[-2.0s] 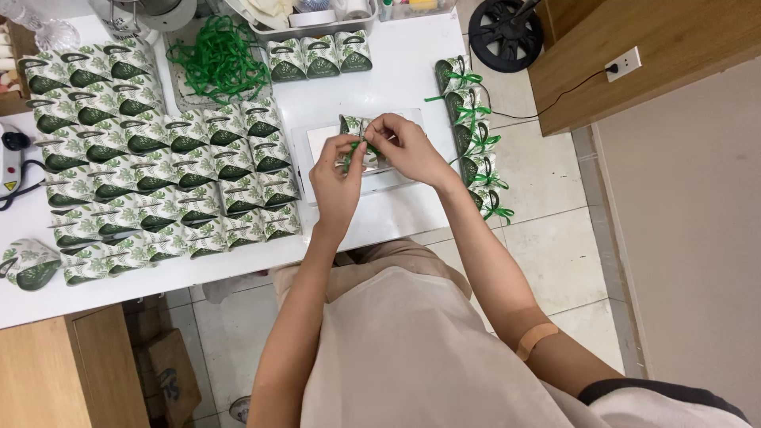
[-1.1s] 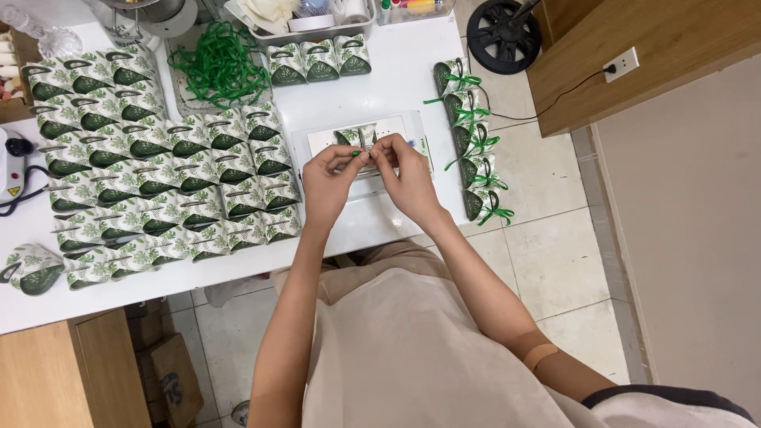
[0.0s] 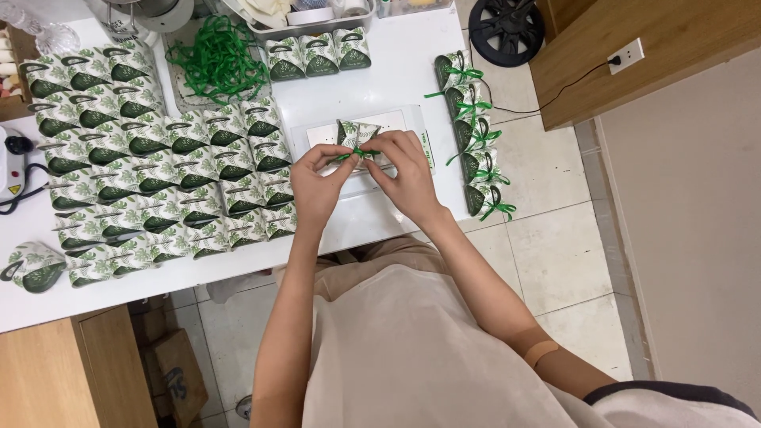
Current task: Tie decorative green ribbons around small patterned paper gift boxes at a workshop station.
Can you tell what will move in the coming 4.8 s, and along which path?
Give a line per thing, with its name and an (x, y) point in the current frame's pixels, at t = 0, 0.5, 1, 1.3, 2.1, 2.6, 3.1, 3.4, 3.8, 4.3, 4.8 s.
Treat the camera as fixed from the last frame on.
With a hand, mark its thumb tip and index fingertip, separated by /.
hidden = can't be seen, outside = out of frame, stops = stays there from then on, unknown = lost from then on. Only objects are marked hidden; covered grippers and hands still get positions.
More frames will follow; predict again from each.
green leaf-patterned paper gift box: (357, 138) (358, 137) (364, 140) (362, 143) (366, 157) (362, 161) (363, 157) stops
left hand: (355, 157)/(349, 152) (358, 159)/(353, 153) (359, 162)/(353, 156) (358, 164)/(351, 157) (349, 162)/(346, 160) (341, 162)/(342, 160) (340, 164)/(337, 163) (337, 164)/(334, 162) (337, 164)/(334, 163) (341, 165)/(338, 162) (349, 172)/(345, 166)
right hand: (367, 162)/(365, 147) (369, 162)/(369, 154) (370, 162)/(369, 154) (368, 163)/(366, 157) (361, 171)/(361, 131) (353, 152)/(349, 145) (344, 138)/(346, 139) (343, 145)/(343, 143) (344, 149)/(340, 145) (343, 144)/(344, 142) (345, 134)/(342, 134)

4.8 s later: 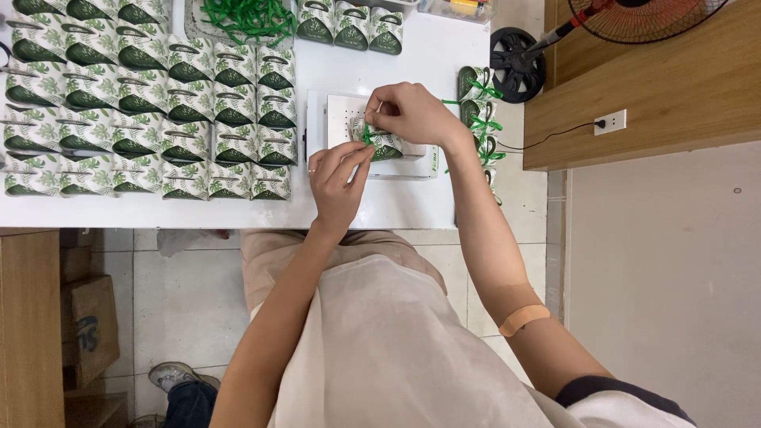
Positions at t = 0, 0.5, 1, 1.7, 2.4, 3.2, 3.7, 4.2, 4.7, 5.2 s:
green leaf-patterned paper gift box: (388, 143) (387, 142) (383, 139) (375, 146) (376, 130) stops
left hand: (370, 156)/(369, 149) (376, 161)/(376, 154) (377, 163)/(376, 158) (373, 180)/(347, 104) (388, 159)/(373, 92) (370, 144)/(375, 108) (368, 142)/(370, 106) (367, 142)/(366, 105) (367, 142)/(369, 106) (380, 145)/(379, 115)
right hand: (376, 119)/(372, 118) (370, 113)/(372, 113) (370, 107)/(372, 105) (414, 148)/(422, 121) (402, 140)/(399, 123) (393, 137)/(392, 133) (396, 143)/(394, 139) (386, 165)/(397, 139) (379, 165)/(388, 147) (403, 137)/(403, 115)

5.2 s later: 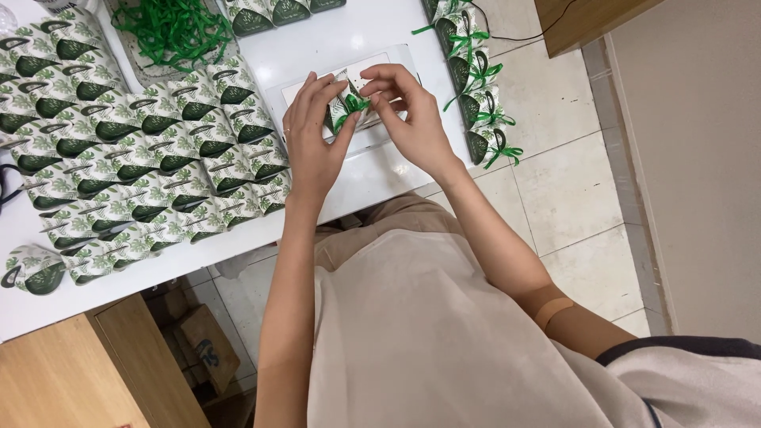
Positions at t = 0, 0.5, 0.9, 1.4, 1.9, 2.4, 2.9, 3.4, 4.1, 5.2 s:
left hand: (358, 115)/(344, 85) (356, 114)/(341, 81) (356, 112)/(331, 75) (355, 114)/(335, 78) (355, 117)/(336, 79) (353, 115)/(332, 79) (353, 116)/(334, 79) (353, 117)/(334, 80) (357, 130)/(324, 73) (351, 124)/(333, 99)
right hand: (377, 99)/(366, 75) (364, 114)/(365, 105) (359, 125)/(362, 120) (356, 132)/(351, 133) (356, 136)/(352, 136) (357, 137)/(362, 128) (354, 141)/(375, 132) (349, 151)/(371, 140) (363, 141)/(376, 120) (363, 124)/(365, 121)

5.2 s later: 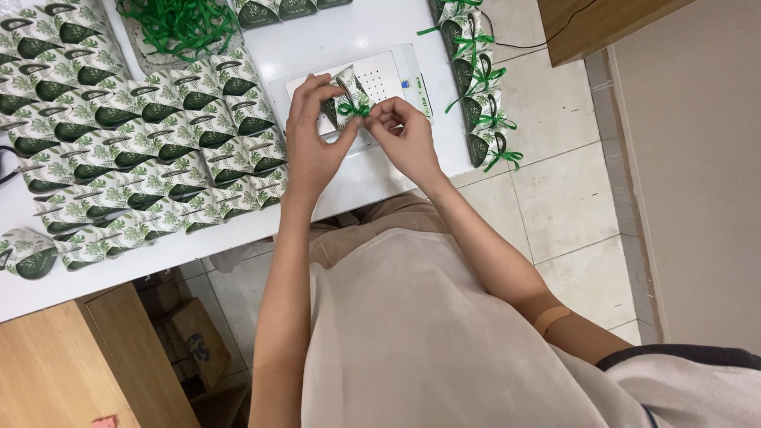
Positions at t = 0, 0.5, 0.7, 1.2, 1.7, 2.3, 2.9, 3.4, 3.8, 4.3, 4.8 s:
left hand: (358, 120)/(341, 95) (363, 111)/(342, 74) (362, 112)/(342, 75) (355, 123)/(334, 86) (345, 116)/(341, 108) (337, 112)/(332, 110) (330, 111)/(330, 116) (354, 117)/(319, 67) (358, 111)/(336, 72) stops
right hand: (369, 121)/(371, 118) (375, 119)/(377, 116) (376, 120)/(377, 117) (378, 97)/(369, 72) (370, 109)/(365, 97) (365, 92)/(364, 89) (363, 94)/(363, 91) (388, 114)/(390, 102) (371, 125)/(377, 111) (370, 118)/(378, 107) (362, 130)/(359, 126)

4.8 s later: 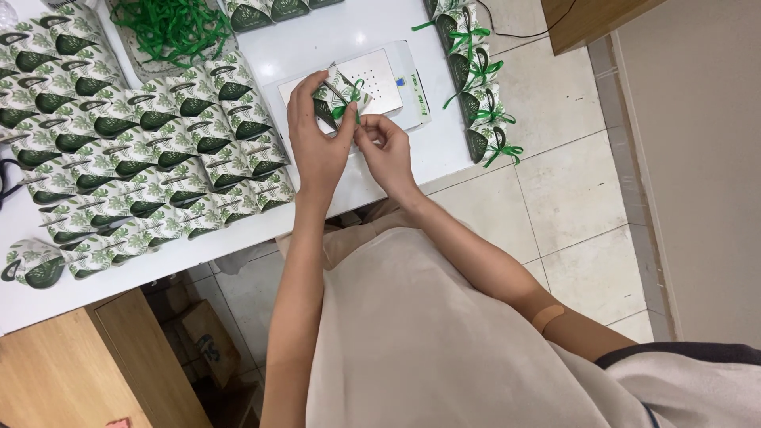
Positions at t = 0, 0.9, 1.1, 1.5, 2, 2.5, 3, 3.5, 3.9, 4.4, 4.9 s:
left hand: (352, 105)/(324, 74) (349, 105)/(323, 75) (350, 106)/(324, 76) (348, 105)/(324, 74) (347, 106)/(324, 75) (350, 107)/(325, 76) (357, 122)/(306, 71) (347, 118)/(334, 83) (357, 114)/(342, 88) (348, 111)/(341, 96) (353, 122)/(317, 103)
right hand: (355, 128)/(353, 125) (353, 129)/(352, 127) (354, 126)/(350, 125) (347, 132)/(346, 131) (346, 136)/(347, 134) (347, 141)/(350, 140) (371, 118)/(372, 97) (354, 103)/(352, 98) (352, 99)/(352, 95) (358, 95)/(355, 92) (358, 95)/(357, 91)

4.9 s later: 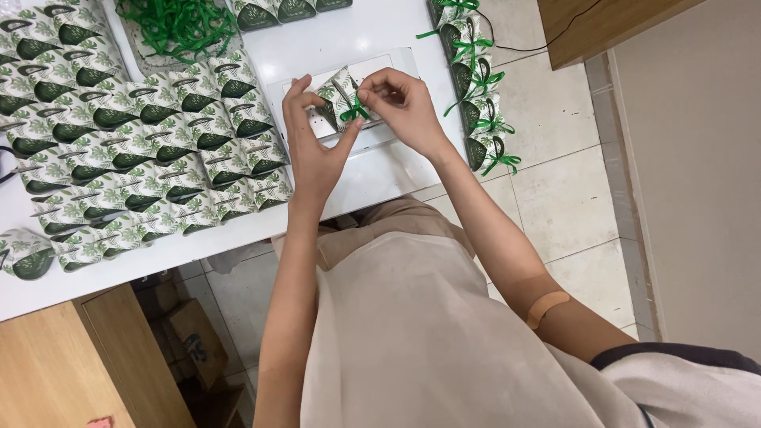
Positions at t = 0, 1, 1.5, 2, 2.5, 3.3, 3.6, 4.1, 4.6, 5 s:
green leaf-patterned paper gift box: (342, 100) (345, 100) (343, 100) (340, 106) (360, 71) outside outside outside outside outside
green satin ribbon: (356, 109) (355, 109) (355, 108) (348, 114) (370, 78) outside outside outside outside outside
left hand: (358, 121)/(323, 101) (340, 109)/(337, 112) (363, 126)/(313, 80) (355, 136)/(305, 94) (314, 153)/(283, 127) (314, 137)/(292, 114) (315, 129)/(294, 105) stops
right hand: (363, 95)/(362, 92) (363, 94)/(364, 93) (374, 93)/(370, 82) (338, 100)/(357, 97) (367, 55)/(373, 54) outside outside outside outside outside

